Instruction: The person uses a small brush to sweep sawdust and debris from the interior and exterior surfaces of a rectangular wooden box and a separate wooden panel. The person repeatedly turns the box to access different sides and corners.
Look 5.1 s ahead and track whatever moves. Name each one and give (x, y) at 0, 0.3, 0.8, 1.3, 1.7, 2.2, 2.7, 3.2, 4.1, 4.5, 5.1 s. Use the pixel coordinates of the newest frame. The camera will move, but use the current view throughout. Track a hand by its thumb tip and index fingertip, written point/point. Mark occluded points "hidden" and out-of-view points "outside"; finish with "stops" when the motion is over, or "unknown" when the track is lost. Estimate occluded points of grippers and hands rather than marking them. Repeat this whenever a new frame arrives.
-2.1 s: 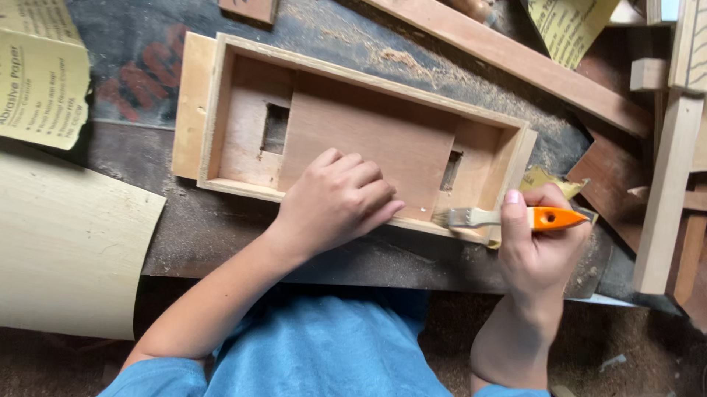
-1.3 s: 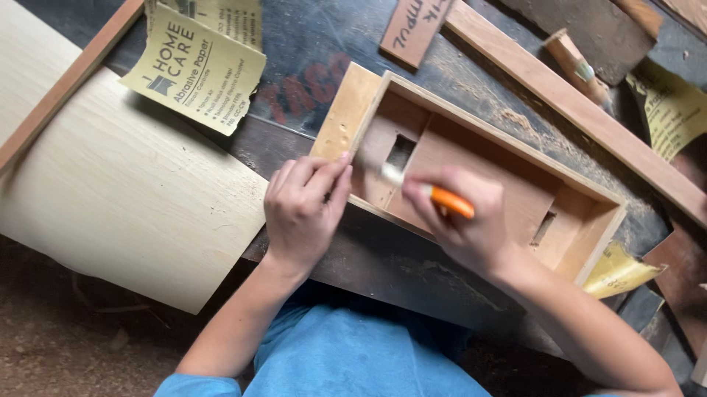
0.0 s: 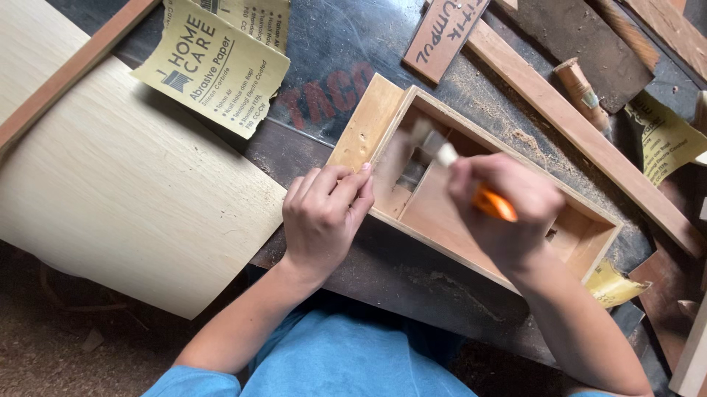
small paintbrush with orange handle: (464, 172) (432, 174) (470, 158) (386, 172) (390, 161) (379, 174) (376, 193) (383, 206) outside (672, 354) (605, 323)
rectangular wooden box: (481, 190) (483, 191) (484, 194) (466, 210) (463, 203) (466, 203) (468, 203) (466, 203) (511, 243) (507, 242) (482, 195)
left hand: (371, 178)/(365, 170) (372, 177)/(365, 172) (369, 177)/(364, 175) (340, 212)/(316, 201) (357, 205)/(333, 193) (322, 155)/(316, 149) (321, 151)/(315, 148) (325, 151)/(320, 148) (559, 302)/(552, 291) (549, 342)/(542, 328) (520, 299)/(511, 285)
right hand: (454, 166)/(459, 177) (420, 163)/(426, 163) (456, 155)/(465, 164) (383, 159)/(391, 162) (384, 152)/(396, 156) (381, 175)/(393, 177) (365, 194)/(377, 194) (364, 217)/(374, 212) outside (669, 349)/(663, 341) (600, 329)/(599, 325)

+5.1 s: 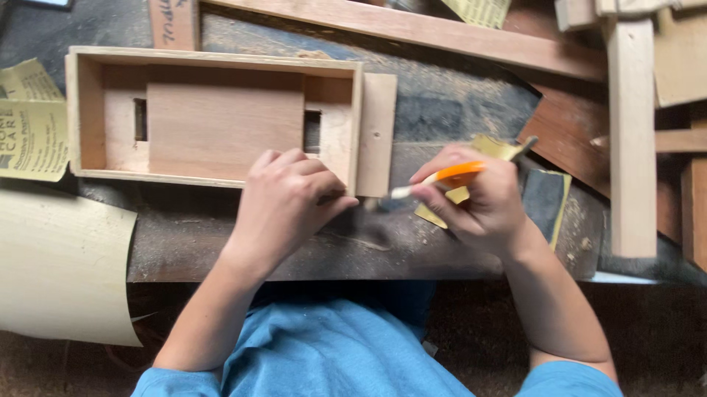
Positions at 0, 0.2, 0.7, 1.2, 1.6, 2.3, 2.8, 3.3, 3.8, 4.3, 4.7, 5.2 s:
small paintbrush with orange handle: (425, 186) (397, 127) (388, 186) (386, 65) (393, 165) (419, 213) (388, 87) (371, 182) (355, 190) (367, 82) (398, 200) (428, 224)
rectangular wooden box: (226, 124) (213, 119) (196, 118) (187, 119) (191, 120) (187, 112) (183, 116) (180, 120) (169, 118) (170, 127) (184, 125) (219, 140)
left hand: (350, 203)/(331, 193) (343, 203)/(324, 196) (347, 203)/(318, 184) (344, 194)/(330, 117) (344, 165)/(340, 128) (341, 159)/(339, 122) (340, 161)/(338, 124) (307, 152)/(303, 132) (310, 153)/(302, 149) (325, 192)/(305, 183) (336, 196)/(322, 188) (346, 195)/(334, 171)
right hand: (418, 196)/(422, 191) (382, 119)/(383, 122) (377, 191)/(380, 187) (371, 69)/(383, 61) (379, 170)/(385, 173) (404, 205)/(410, 203) (372, 88)/(384, 80) (357, 177)/(364, 174) (341, 186)/(347, 179) (352, 81)/(368, 81) (383, 199)/(393, 186) (425, 212)/(431, 224)

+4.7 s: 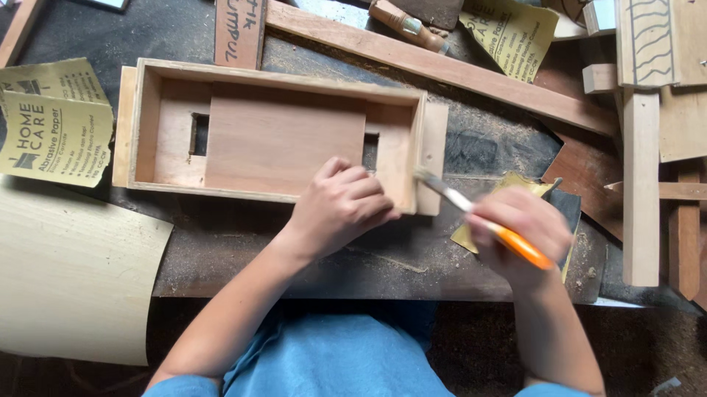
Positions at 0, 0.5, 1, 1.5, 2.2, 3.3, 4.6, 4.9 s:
small paintbrush with orange handle: (483, 218) (495, 241) (255, 257) (440, 232) (389, 223) (217, 218) (288, 113) (517, 118)
rectangular wooden box: (283, 138) (315, 155) (315, 153) (296, 148) (244, 154) (224, 141) (279, 126) (291, 129)
left hand: (397, 213)/(381, 205) (407, 212)/(394, 190) (233, 206)/(221, 200) (255, 190)/(249, 183) (177, 187)/(170, 178) (155, 191)/(146, 182) (221, 148)/(207, 127) (240, 154)/(229, 133)
right hand: (469, 217)/(476, 206) (494, 230)/(496, 241) (244, 250)/(253, 247) (367, 223)/(377, 218) (317, 204)/(327, 203) (207, 216)/(213, 214) (282, 120)/(287, 111) (520, 115)/(515, 109)

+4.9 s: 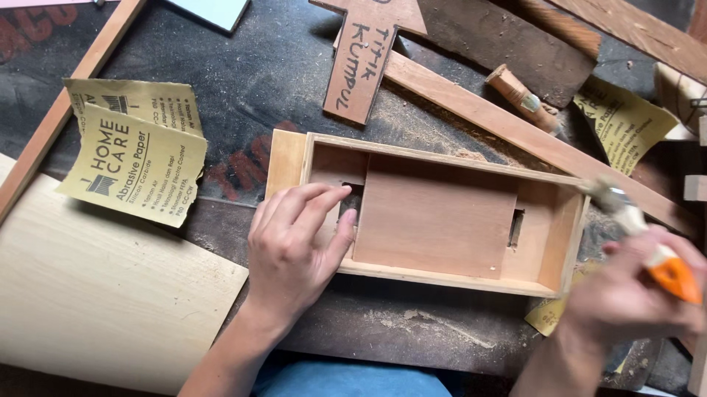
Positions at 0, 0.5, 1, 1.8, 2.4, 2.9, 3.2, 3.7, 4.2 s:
small paintbrush with orange handle: (643, 236) (367, 225) (384, 250) (375, 246) (379, 216) (377, 239) (378, 226) (390, 235) (377, 215)
rectangular wooden box: (433, 216) (446, 214) (420, 200) (413, 202) (413, 195) (415, 203) stops
left hand: (350, 213)/(343, 190) (319, 205)/(320, 186) (305, 208)/(309, 187) (299, 207)/(303, 187) (311, 212)/(318, 193) (309, 217)/(316, 197) (311, 217)/(318, 198) (309, 219)/(317, 209) (308, 222)/(317, 214)
right hand: (648, 234)/(642, 225) (361, 223)/(367, 215) (376, 241)/(384, 241) (368, 235)/(374, 234) (373, 208)/(375, 210) (363, 216)/(368, 222) (364, 210)/(370, 216) (374, 214)/(380, 220) (365, 203)/(372, 201)

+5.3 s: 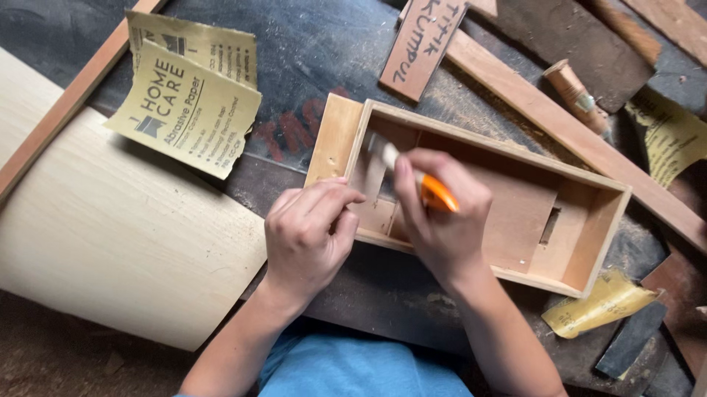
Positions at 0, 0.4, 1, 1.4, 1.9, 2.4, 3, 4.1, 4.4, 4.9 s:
small paintbrush with orange handle: (412, 173) (425, 206) (441, 198) (415, 167) (425, 186) (411, 219) (655, 341) outside outside outside
rectangular wooden box: (471, 198) (472, 198) (470, 194) (473, 193) (469, 193) (479, 206) (491, 229) (589, 319) (572, 265) (548, 241)
left hand: (351, 201)/(360, 197) (351, 200)/(357, 201) (348, 200)/(356, 202) (348, 202)/(354, 204) (348, 199)/(355, 201) (352, 207)/(361, 206) (464, 275)/(459, 243) (648, 331)/(639, 304) (680, 301)/(673, 257) (475, 271)/(499, 227)
right hand: (400, 165)/(407, 163) (419, 193)/(424, 199) (429, 188)/(429, 196) (409, 172)/(413, 174) (417, 172)/(421, 179) (411, 206)/(417, 203) (662, 322)/(651, 321) outside outside outside

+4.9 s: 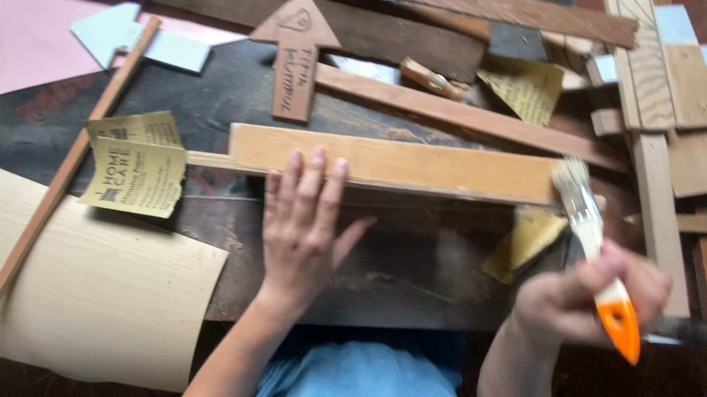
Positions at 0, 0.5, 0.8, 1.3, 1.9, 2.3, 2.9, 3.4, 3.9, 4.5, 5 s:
small paintbrush with orange handle: (597, 259) (495, 255) (527, 261) (598, 236) (539, 222) (350, 221) (316, 195) (300, 203) (293, 193) (428, 195) (316, 226)
rectangular wooden box: (398, 168) (400, 157) (399, 161) (401, 154) (405, 160) (409, 160) (393, 150) (403, 159) (417, 159) (397, 150) (383, 161)
left hand: (370, 217)/(342, 163) (373, 213)/(343, 157) (376, 211)/(351, 155) (362, 216)/(322, 157) (348, 211)/(292, 152) (342, 212)/(277, 154) (323, 205)/(250, 155) (332, 208)/(247, 156) (314, 195)/(243, 146) (268, 165)/(230, 133) (267, 174)/(238, 155)
right hand: (615, 255)/(607, 256) (508, 259)/(511, 244) (533, 263)/(550, 262) (619, 268)/(617, 245) (529, 250)/(542, 232) (357, 237)/(367, 229) (327, 202)/(338, 199) (307, 202)/(316, 201) (291, 193)/(300, 188) (429, 218)/(439, 193) (315, 235)/(318, 219)

